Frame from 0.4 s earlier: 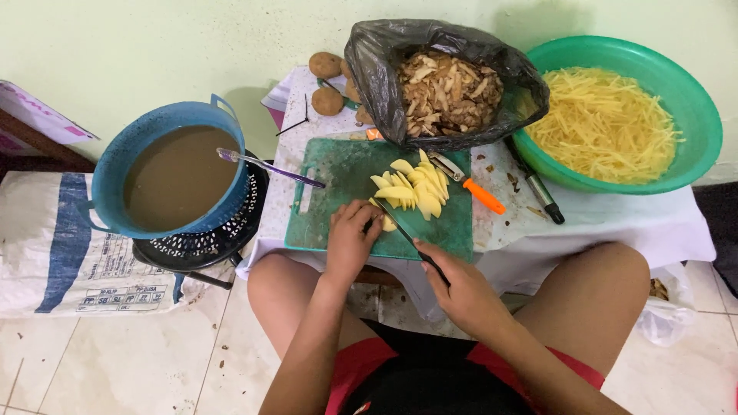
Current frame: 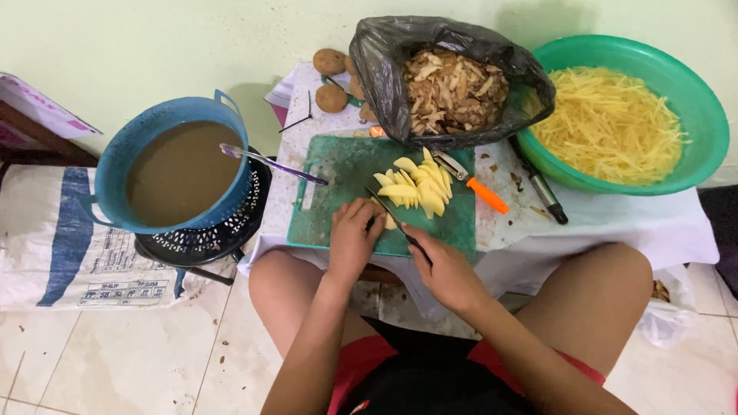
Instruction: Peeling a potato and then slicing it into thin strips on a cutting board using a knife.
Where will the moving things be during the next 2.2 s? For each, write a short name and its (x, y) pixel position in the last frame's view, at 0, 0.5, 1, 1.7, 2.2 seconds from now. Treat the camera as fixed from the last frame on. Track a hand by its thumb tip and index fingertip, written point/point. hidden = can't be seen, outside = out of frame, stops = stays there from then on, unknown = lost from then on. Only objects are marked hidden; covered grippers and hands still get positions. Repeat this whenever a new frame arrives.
black-handled kitchen knife: (400, 228) (409, 235) (428, 258) (414, 241) (403, 228)
left hand: (384, 213)/(384, 216) (394, 231)/(390, 225) (392, 222)/(388, 218) stops
right hand: (416, 247)/(403, 227) (422, 253)/(413, 231) (450, 284)/(436, 260) (435, 264)/(421, 240) (412, 248)/(403, 225)

